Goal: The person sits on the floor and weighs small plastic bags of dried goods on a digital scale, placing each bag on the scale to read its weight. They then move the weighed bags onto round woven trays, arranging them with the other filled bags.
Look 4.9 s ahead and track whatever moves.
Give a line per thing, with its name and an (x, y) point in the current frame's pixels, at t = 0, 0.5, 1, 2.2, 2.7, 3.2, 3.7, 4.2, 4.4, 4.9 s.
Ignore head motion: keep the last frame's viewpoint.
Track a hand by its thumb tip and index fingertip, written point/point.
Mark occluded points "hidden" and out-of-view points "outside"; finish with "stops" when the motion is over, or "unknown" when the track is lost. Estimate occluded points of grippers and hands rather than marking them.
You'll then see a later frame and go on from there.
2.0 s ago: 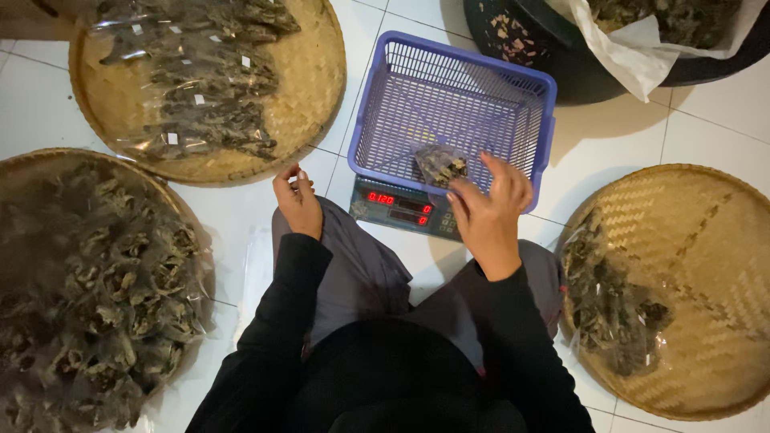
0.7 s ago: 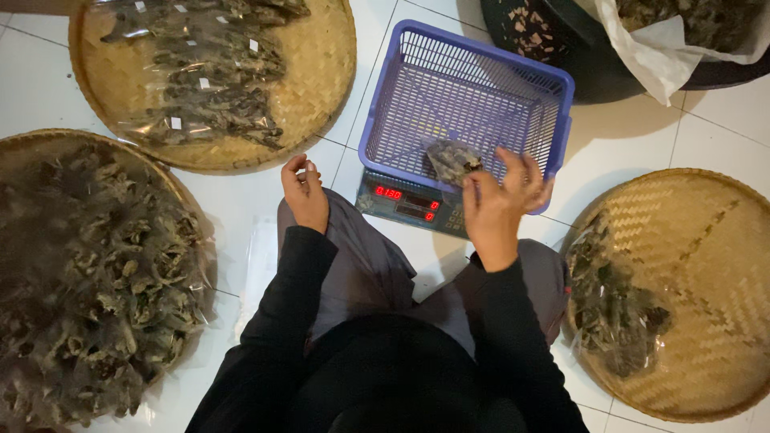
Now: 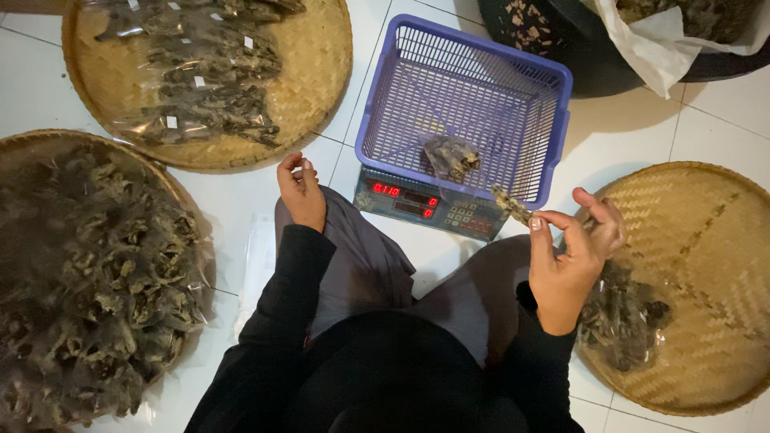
clear bag of dried leaves: (451, 158) (451, 158) (451, 158) (694, 223) (618, 264) (614, 231) stops
clear bag of dried leaves: hidden hidden hidden hidden hidden (192, 50) (221, 47) (282, 3) (388, 6) (463, 134)
left hand: (307, 164)/(301, 156) (310, 167)/(304, 159) (301, 167)/(294, 159) (275, 176)/(271, 170) (280, 174)/(274, 168) (203, 95)/(180, 86) (214, 31)/(202, 22) outside outside (453, 151)/(467, 139)
right hand: (535, 220)/(537, 218) (532, 221)/(533, 222) (725, 5)/outside outside (665, 263)/(673, 267) (628, 255)/(647, 255) (565, 231)/(571, 229) (560, 226)/(566, 222) stops

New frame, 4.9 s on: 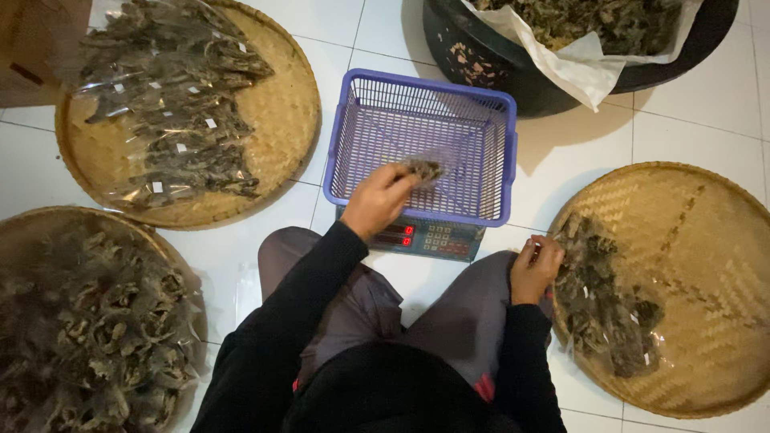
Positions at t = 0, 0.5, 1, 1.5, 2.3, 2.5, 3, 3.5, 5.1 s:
clear bag of dried leaves: (422, 172) (418, 197) (421, 197) (421, 197) (421, 197) (421, 197) (416, 191) (659, 183) (619, 266)
clear bag of dried leaves: (192, 130) (192, 130) (192, 130) (192, 130) (192, 130) (192, 130) (192, 130) (192, 130) (230, 123)
left hand: (407, 191)/(416, 178) (405, 231)/(412, 217) (244, 190)/(237, 177) (217, 192)/(200, 185) (259, 182)/(253, 164) (259, 182)/(251, 164) (312, 203)/(302, 190) (294, 198)/(288, 189) (226, 106)/(216, 108)
right hand: (531, 242)/(535, 238) (533, 239)/(535, 236) (534, 238)/(536, 235) (532, 235)/(534, 232) (528, 234)/(530, 231) (517, 229)/(532, 222) (446, 193)/(447, 186) (727, 221)/(724, 214) unknown

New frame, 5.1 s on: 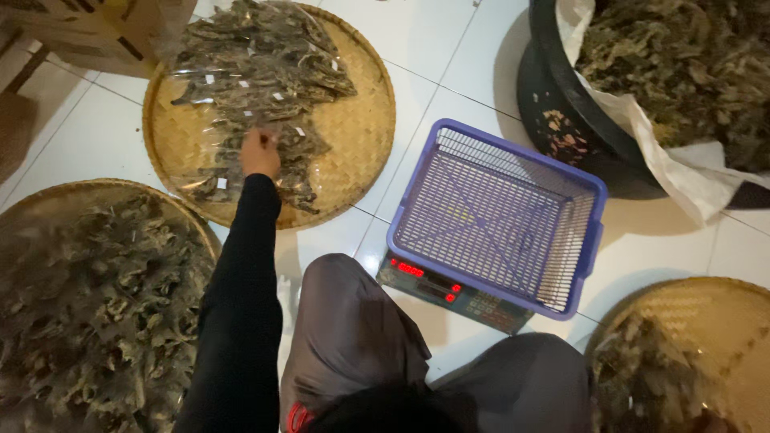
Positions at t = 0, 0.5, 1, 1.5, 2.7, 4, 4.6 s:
clear bag of dried leaves: (279, 136) (433, 136) (492, 238) (474, 274) stops
small dried leaf piece: hidden hidden hidden hidden (303, 214) (393, 237) (490, 279)
left hand: (279, 127)/(270, 127) (387, 135)/(392, 124) (471, 242)/(488, 234) (442, 301)/(462, 294) (302, 211)/(298, 203) (376, 240)/(377, 229) (475, 301)/(493, 289)

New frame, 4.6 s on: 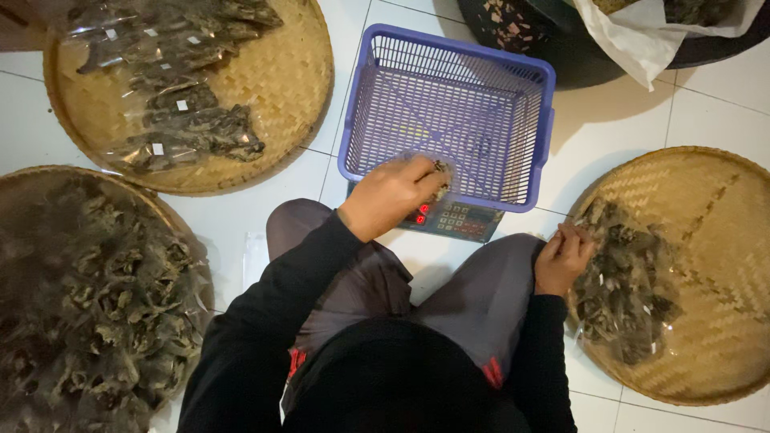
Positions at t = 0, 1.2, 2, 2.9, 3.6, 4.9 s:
clear bag of dried leaves: (428, 176) (428, 176) (692, 141) (614, 215) (615, 225) (615, 225)
clear bag of dried leaves: (208, 133) (208, 133) (208, 133) (208, 133) (203, 130) (441, 131)
left hand: (429, 194)/(442, 177) (297, 190)/(281, 176) (290, 191)/(276, 180) (263, 169)/(250, 162) (197, 123)/(149, 114) (441, 102)/(446, 89)
right hand: (561, 233)/(561, 225) (455, 212)/(445, 200) outside/(767, 163) (612, 216)/(618, 209) (519, 218)/(523, 213) (523, 218)/(524, 215)

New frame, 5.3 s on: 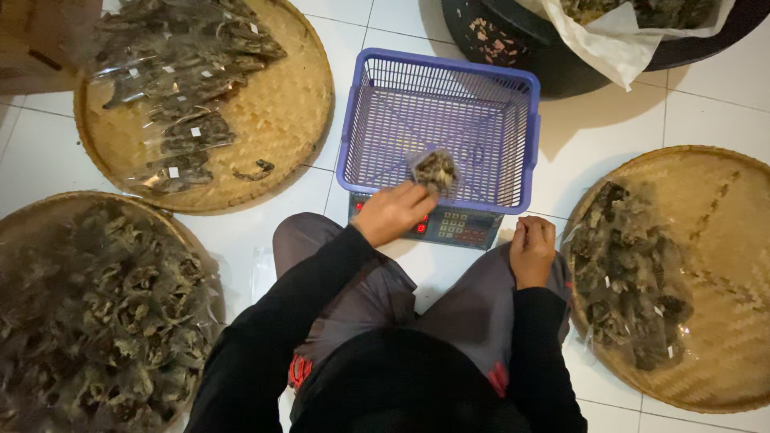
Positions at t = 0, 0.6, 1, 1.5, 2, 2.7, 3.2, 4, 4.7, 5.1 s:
small dried leaf piece: (265, 166) (265, 166) (265, 166) (259, 163) (265, 163) (288, 161) (423, 176) hidden hidden hidden
left hand: (420, 207)/(430, 195) (333, 176)/(323, 159) (246, 179)/(238, 167) (261, 173)/(255, 150) (272, 172)/(264, 163) (300, 168)/(297, 162) (422, 197)/(427, 169) (305, 215)/(287, 200) (305, 215)/(289, 202) (305, 216)/(293, 206)
right hand: (522, 224)/(522, 220) (528, 223)/(529, 219) (528, 223)/(529, 219) (528, 224)/(529, 222) (527, 226)/(530, 222) (527, 225)/(528, 221) (529, 224)/(529, 221) (528, 224)/(529, 219) (467, 220)/(459, 203) (473, 165)/(474, 164)

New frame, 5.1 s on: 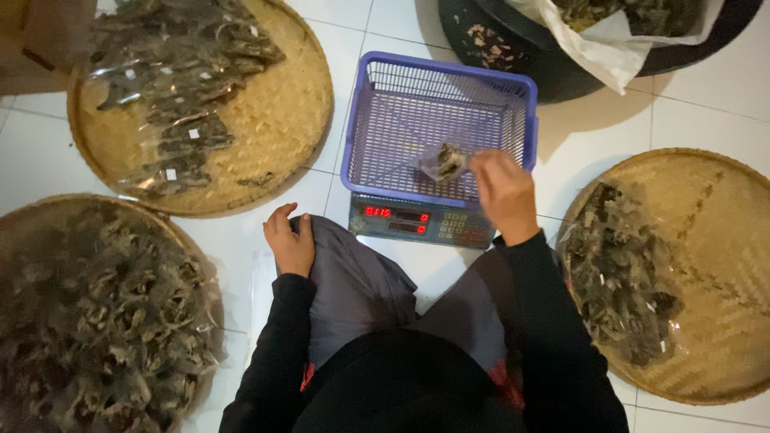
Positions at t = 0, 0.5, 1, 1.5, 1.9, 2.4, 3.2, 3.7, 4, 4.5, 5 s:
clear bag of dried leaves: (444, 164) (734, 197) (669, 354) (657, 352) stops
clear bag of dried leaves: (168, 178) (168, 178) (168, 178) (168, 178) (168, 178) (169, 176) (172, 172) (414, 141) (445, 152) (428, 183) (430, 183)
left hand: (306, 217)/(294, 207) (303, 218)/(294, 210) (303, 220)/(297, 214) (305, 216)/(299, 211) (214, 185)/(207, 182) (136, 166)/(88, 163) (171, 154)/(166, 153) (400, 130)/(407, 113) (431, 172)/(443, 166) (402, 224)/(409, 208) (294, 203)/(285, 196)
right hand: (476, 164)/(478, 163) outside (709, 387)/(718, 391) (684, 378)/(690, 382) (675, 324)/(692, 321) (559, 278)/(566, 268) stops

